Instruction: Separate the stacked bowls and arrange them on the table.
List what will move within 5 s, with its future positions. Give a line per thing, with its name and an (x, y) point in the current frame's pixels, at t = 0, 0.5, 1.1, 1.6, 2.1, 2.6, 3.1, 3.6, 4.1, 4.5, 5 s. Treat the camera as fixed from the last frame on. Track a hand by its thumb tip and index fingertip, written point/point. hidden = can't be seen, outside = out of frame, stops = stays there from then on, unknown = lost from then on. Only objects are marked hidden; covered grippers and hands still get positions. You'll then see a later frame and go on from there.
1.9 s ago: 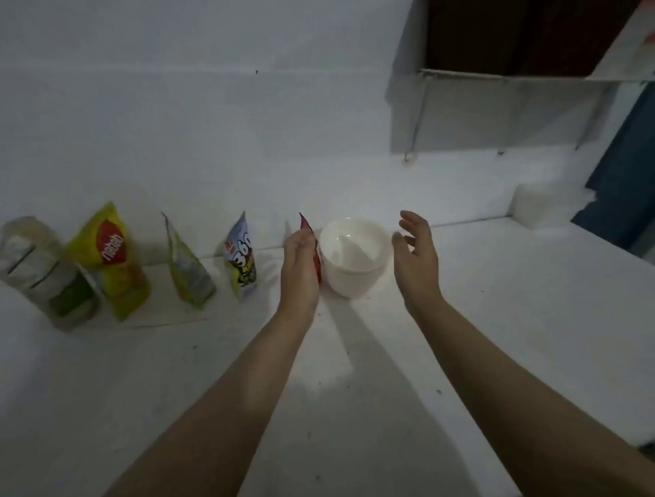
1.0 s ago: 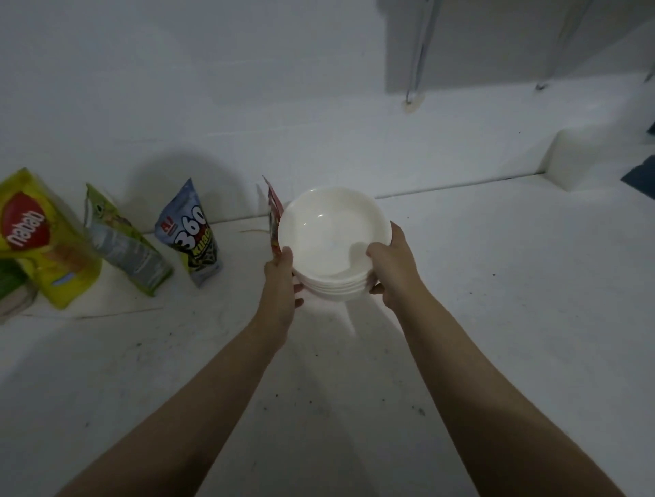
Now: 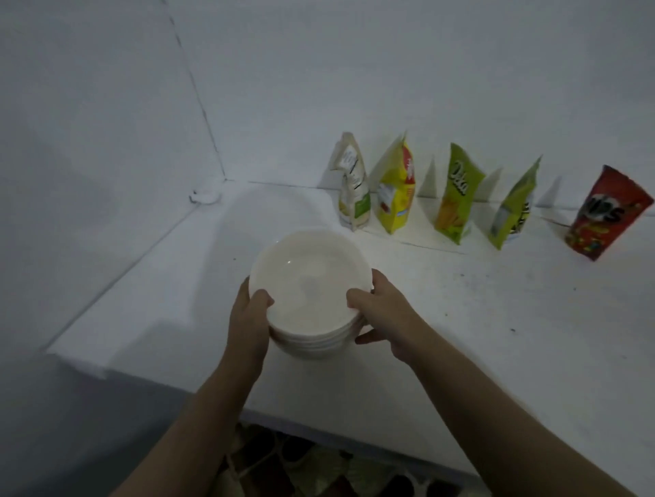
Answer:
small white bowl: (310, 282) (275, 280) (286, 272) (293, 236) (313, 242) (373, 231) (516, 275) (603, 289) outside outside outside
small white bowl: hidden hidden hidden hidden hidden hidden hidden (554, 335) (549, 310) (539, 310) (533, 299)
left hand: (266, 294)/(269, 273) (220, 283)/(220, 266) (231, 255)/(232, 263) (224, 260)/(231, 246) (221, 251)/(222, 233) (285, 204)/(290, 188) (476, 247)/(497, 245) (526, 296)/(543, 290) (516, 296)/(526, 289) (508, 293)/(520, 288) (481, 276)/(481, 269)
right hand: (349, 297)/(354, 273) (298, 286)/(305, 250) (309, 272)/(303, 239) (322, 234)/(312, 188) (332, 251)/(337, 205) (403, 233)/(417, 192) (618, 259)/(630, 207) outside outside outside (622, 286)/(598, 269)

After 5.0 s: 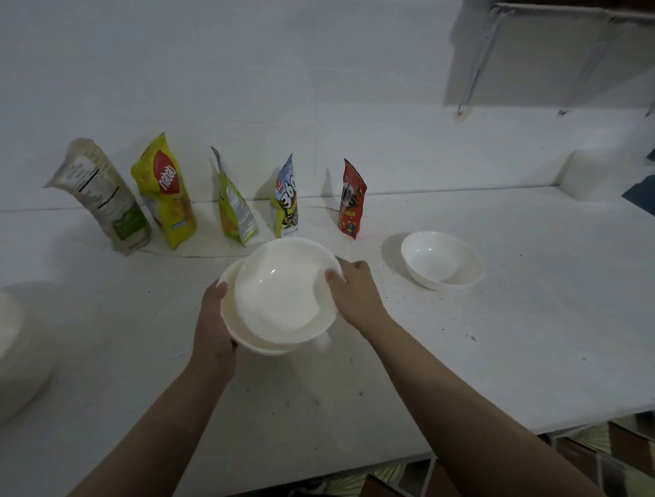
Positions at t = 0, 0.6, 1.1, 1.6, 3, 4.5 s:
small white bowl: (289, 290) (326, 262) stops
small white bowl: (256, 330) (227, 313) (232, 291) (206, 237) (175, 262) (175, 262)
small white bowl: hidden hidden hidden outside (27, 275) (30, 282)
large white bowl: (16, 346) (16, 346) (16, 346) (16, 346) (33, 355) (199, 328)
left hand: (220, 285)/(231, 275) (159, 301)/(189, 290) (170, 283)/(180, 271) outside outside (88, 350)/(115, 291)
right hand: (333, 266)/(324, 253) (345, 276)/(341, 291) (270, 282)/(269, 288) (220, 263)/(227, 256) (46, 306)/(17, 300) (224, 327)/(241, 304)

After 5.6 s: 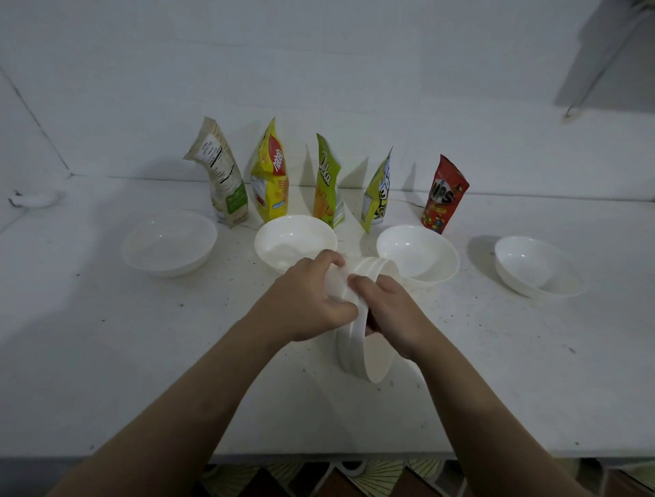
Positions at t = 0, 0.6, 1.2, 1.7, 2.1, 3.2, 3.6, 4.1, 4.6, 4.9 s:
large white bowl: (382, 323) (371, 321) (374, 279) (336, 254) (316, 254) (437, 267) (462, 281) (509, 313) (505, 318) (503, 310)
large white bowl: (361, 328) (346, 322) (333, 288) (283, 274) (261, 272) (405, 289) (386, 309) (373, 315) (370, 316) (365, 309)
large white bowl: (343, 323) (326, 316) (309, 325) (225, 321) (219, 318) (207, 319) stops
left hand: (351, 300)/(346, 258) (332, 317)/(319, 270) (279, 320)/(280, 292) (174, 300)/(193, 292) (184, 297)/(183, 270) (427, 344)/(411, 251) (350, 305)/(337, 296) (331, 310)/(323, 296) (323, 314)/(319, 291) (325, 302)/(319, 283)
right hand: (351, 273)/(348, 289) (336, 283)/(321, 305) (348, 264)/(332, 272) (302, 264)/(286, 281) (270, 263)/(269, 285) (430, 269)/(401, 265) (475, 279)/(456, 273) (499, 346)/(477, 329) (495, 352)/(472, 340) (491, 331)/(478, 311)

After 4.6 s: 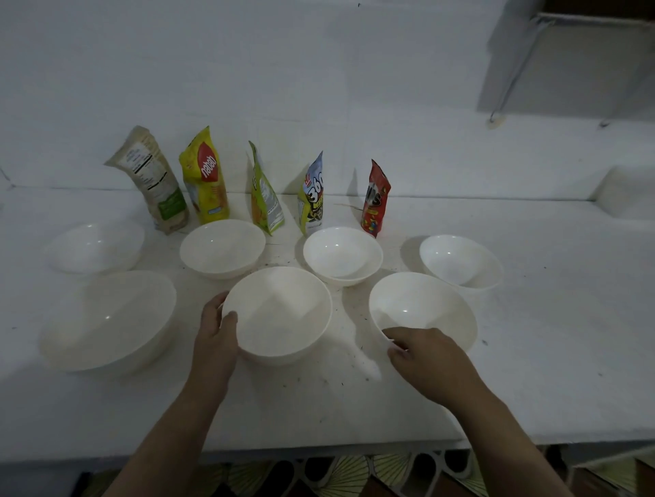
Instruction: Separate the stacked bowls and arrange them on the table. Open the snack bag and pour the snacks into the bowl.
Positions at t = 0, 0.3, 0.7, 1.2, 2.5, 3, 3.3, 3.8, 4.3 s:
jackfruit chips bag: (152, 179) (152, 179) (152, 179) (152, 179) (99, 117) outside outside outside outside
left hand: (231, 313)/(229, 291) (228, 300)/(226, 283) (171, 214)/(183, 196) outside/(8, 127) (15, 121)/(26, 123) outside outside outside outside
right hand: (394, 344)/(378, 334) (383, 323)/(375, 304) (278, 207)/(273, 209) (118, 107)/(132, 130) (107, 81)/(106, 93) outside outside outside outside

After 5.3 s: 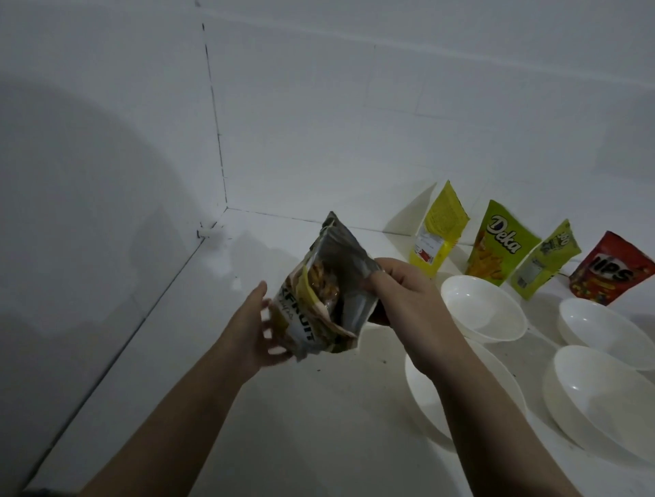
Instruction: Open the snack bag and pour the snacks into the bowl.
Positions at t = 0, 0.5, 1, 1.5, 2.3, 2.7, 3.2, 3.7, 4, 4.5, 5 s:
jackfruit chips bag: (319, 294) (306, 283) (306, 271) (308, 266) (311, 246) (319, 241) (313, 241) (302, 245) (295, 241) (334, 240) (423, 260)
left hand: (268, 286)/(285, 304) (256, 285)/(285, 295) (266, 280)/(282, 283) (249, 266)/(267, 268) (256, 210)/(258, 224) (265, 203)/(265, 216) (260, 202)/(260, 216) (241, 214)/(245, 228) (233, 214)/(239, 227) (274, 209)/(278, 222) (358, 231)/(360, 244)
right hand: (365, 282)/(370, 301) (340, 266)/(335, 266) (311, 299)/(314, 310) (375, 261)/(376, 253) (375, 233)/(370, 245) (379, 243)/(371, 254) (376, 239)/(371, 254) (364, 226)/(356, 239) (362, 216)/(350, 223) (407, 219)/(394, 226) (502, 238)/(486, 240)

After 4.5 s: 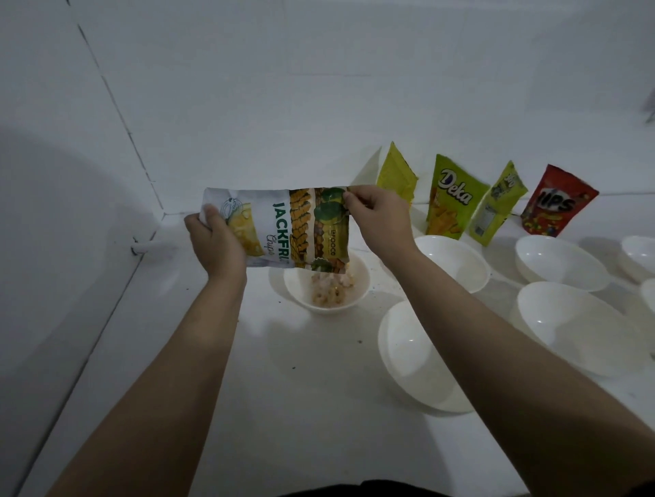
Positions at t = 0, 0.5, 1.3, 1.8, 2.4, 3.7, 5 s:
jackfruit chips bag: (279, 229) (377, 231) (424, 225) (423, 221) (423, 210) (430, 192) (480, 200)
left hand: (205, 208)/(214, 221) (303, 214)/(309, 228) (385, 183)/(372, 195) (385, 175)/(370, 190) (384, 169)/(367, 185) (404, 194)/(400, 191) (457, 184)/(454, 178)
right hand: (351, 192)/(340, 201) (450, 193)/(435, 198) (479, 216)/(473, 219) (477, 215)/(470, 219) (482, 203)/(475, 205) (493, 211)/(483, 209) (521, 161)/(505, 162)

